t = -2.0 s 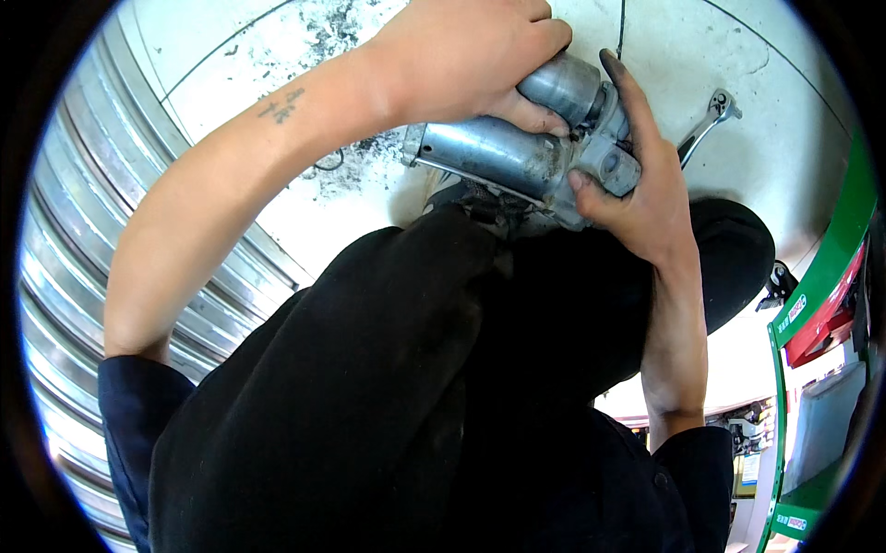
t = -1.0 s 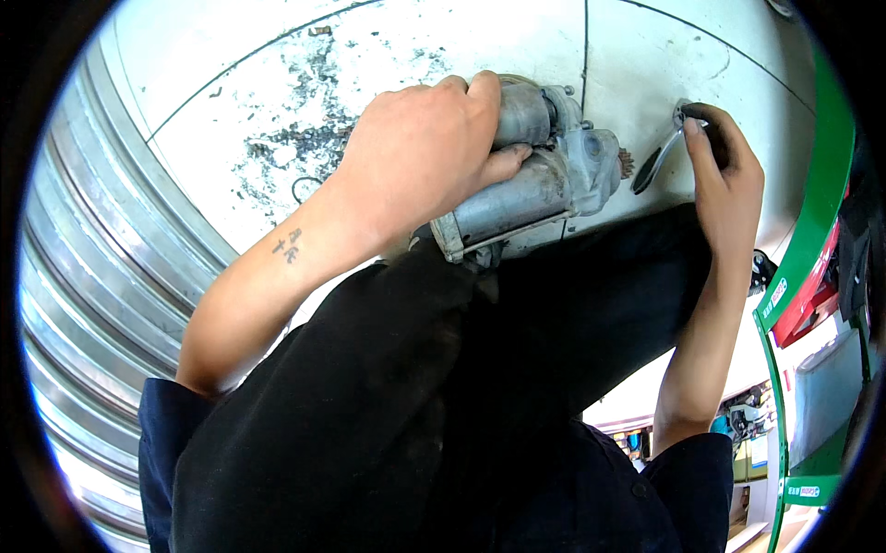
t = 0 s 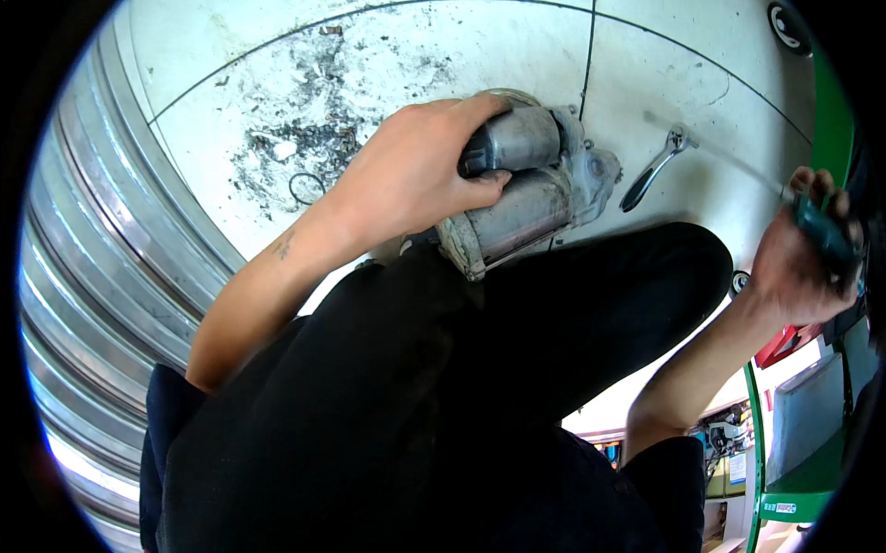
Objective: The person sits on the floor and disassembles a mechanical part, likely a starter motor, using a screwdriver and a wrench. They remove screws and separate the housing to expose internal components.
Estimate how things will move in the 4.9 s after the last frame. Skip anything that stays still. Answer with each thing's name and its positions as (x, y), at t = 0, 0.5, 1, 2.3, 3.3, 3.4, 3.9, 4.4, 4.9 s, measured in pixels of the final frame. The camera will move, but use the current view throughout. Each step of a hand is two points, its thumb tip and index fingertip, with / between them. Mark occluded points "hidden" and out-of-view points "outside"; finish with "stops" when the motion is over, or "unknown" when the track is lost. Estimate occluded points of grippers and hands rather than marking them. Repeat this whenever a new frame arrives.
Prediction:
metal starter motor: (523, 182) (521, 185) (527, 190) (545, 174) (533, 182) (535, 183) (526, 182) (517, 178) (513, 184)
green-handled screwdriver: (792, 200) (735, 227) (712, 190) (776, 195) hidden hidden hidden hidden hidden
left hand: (496, 174)/(508, 105) (494, 164)/(505, 99) (519, 160)/(512, 97) (553, 135)/(528, 95) (546, 145)/(521, 99) (545, 146)/(521, 100) (512, 162)/(513, 99) (498, 160)/(447, 130) (491, 177)/(443, 130)
right hand: (852, 271)/(849, 219) (815, 363)/(812, 319) (805, 309)/(795, 272) (791, 132)/(783, 120) (580, 117)/(579, 123) (580, 117)/(578, 122) (573, 122)/(571, 131) (583, 115)/(564, 143) (570, 126)/(558, 138)

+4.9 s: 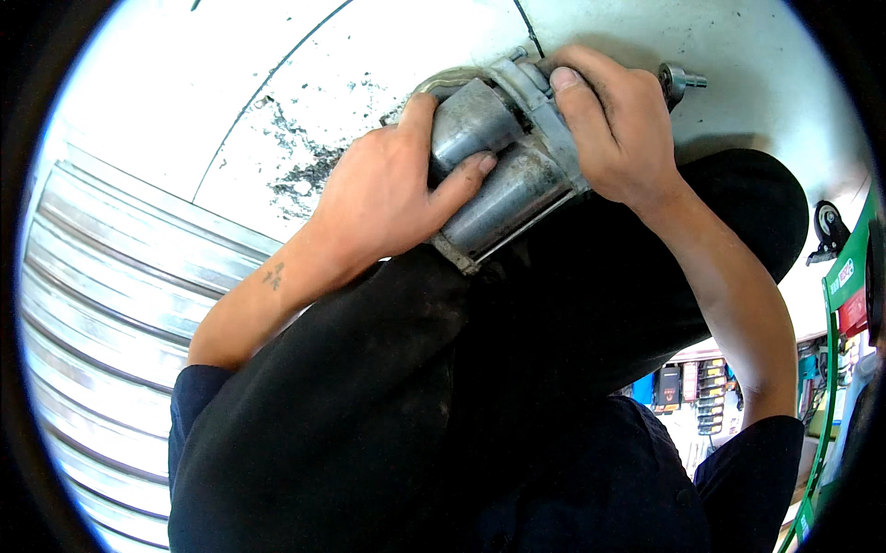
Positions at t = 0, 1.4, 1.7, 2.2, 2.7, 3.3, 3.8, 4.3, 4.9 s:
metal starter motor: (509, 163) (486, 158) (485, 152) (497, 158) (510, 166) (494, 167) (504, 144) (509, 145) (504, 157)
small dark screw: (519, 55) (519, 55) (519, 55) (519, 55) (538, 35) (517, 38) (525, 29) (522, 29) (497, 27)
left hand: (484, 160)/(429, 116) (481, 145)/(413, 121) (479, 138)/(412, 111) (512, 126)/(450, 70) (506, 139)/(465, 75) (527, 104)/(464, 71) (401, 171)/(404, 103) (490, 80)/(449, 52) (495, 119)/(461, 47)
right hand: (548, 75)/(552, 89) (529, 67)/(525, 73) (532, 60)/(524, 66) (517, 79)/(525, 60) (535, 11)/outside (542, 7)/(534, 10) outside (532, 13)/(534, 8) (532, 1)/(525, 4)

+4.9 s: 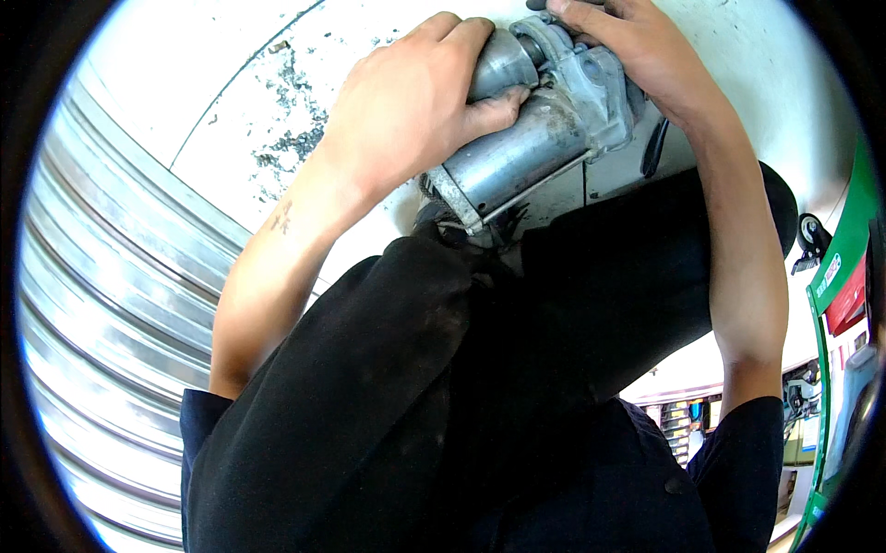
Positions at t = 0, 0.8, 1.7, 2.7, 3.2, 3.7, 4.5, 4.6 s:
green-handled screwdriver: hidden hidden (828, 160) (719, 59) hidden hidden (735, 201) (728, 197)
left hand: (527, 84)/(502, 14) (529, 108)/(535, 33) (512, 76)/(541, 13) (525, 76)/(567, 28) (535, 64)/(533, 16) (537, 70)/(573, 32) (556, 84)/(601, 71) (555, 82)/(595, 70)

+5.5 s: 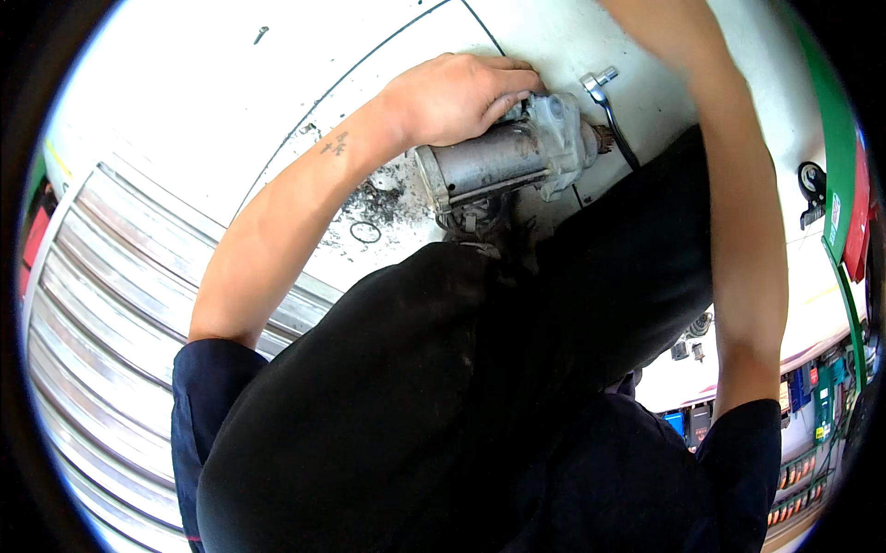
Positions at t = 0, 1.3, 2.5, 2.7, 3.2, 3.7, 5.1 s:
metal starter motor: (504, 149) (504, 173) (468, 156) (449, 173) (439, 212) (467, 189) (463, 172)
left hand: (514, 93)/(534, 83) (511, 105)/(474, 104) (471, 51)/(435, 86) (435, 68)/(405, 109) (395, 120)/(384, 138) (384, 100)/(390, 103) (389, 121)/(373, 109)

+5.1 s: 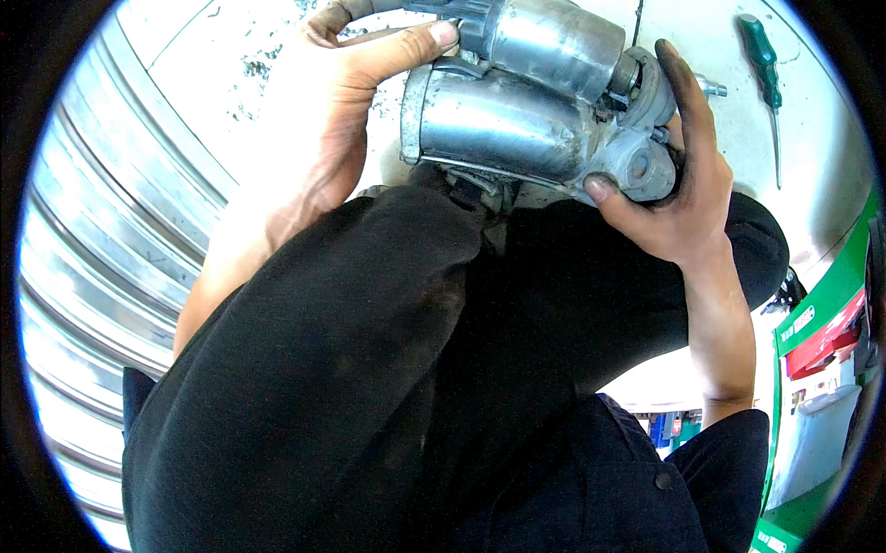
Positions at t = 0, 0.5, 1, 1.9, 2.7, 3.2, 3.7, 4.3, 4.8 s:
metal starter motor: (537, 105) (541, 90) (547, 95) (551, 92) (542, 96) (541, 96) (544, 93) stops
left hand: outside outside outside/(471, 5) outside/(507, 6) outside outside outside outside outside
right hand: (604, 173)/(675, 54) (607, 169)/(675, 48) (617, 160)/(675, 44) (621, 157)/(667, 42) (616, 162)/(673, 51) (617, 162)/(672, 51) (618, 160)/(670, 49) (617, 162)/(664, 48) (623, 155)/(665, 47)

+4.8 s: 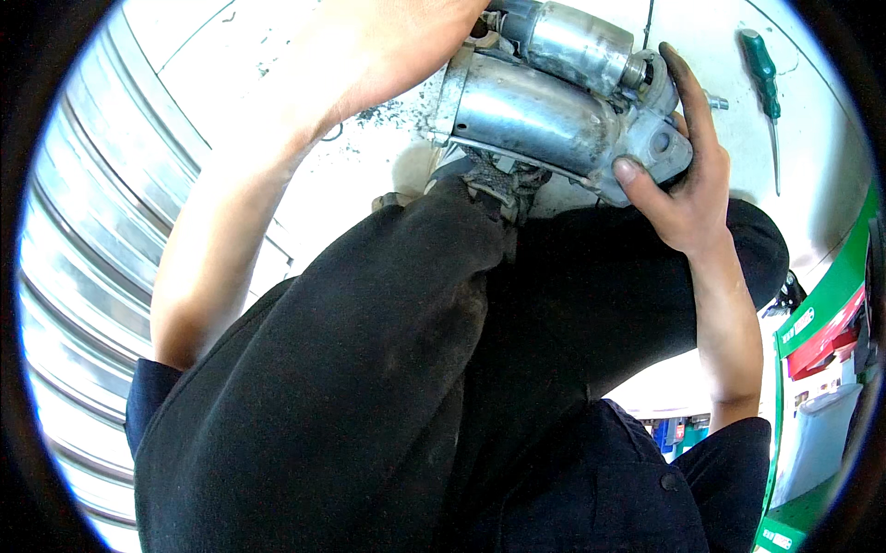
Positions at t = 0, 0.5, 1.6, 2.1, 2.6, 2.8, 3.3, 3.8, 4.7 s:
metal starter motor: (559, 97) (562, 95) (562, 93) (561, 95) (559, 103) (559, 100) (553, 109) (584, 135) (590, 129)
left hand: outside outside outside (503, 1)/(457, 25) (513, 43)/(512, 9) (513, 9)/(507, 2) (485, 57)/(473, 9) (558, 105)/(559, 29) (551, 88)/(544, 28)
right hand: (628, 161)/(668, 59) (629, 165)/(668, 58) (626, 163)/(666, 54) (610, 157)/(640, 57) (613, 169)/(651, 62) (616, 169)/(650, 62) (597, 181)/(643, 56) (590, 127)/(605, 36) (576, 111)/(572, 34)

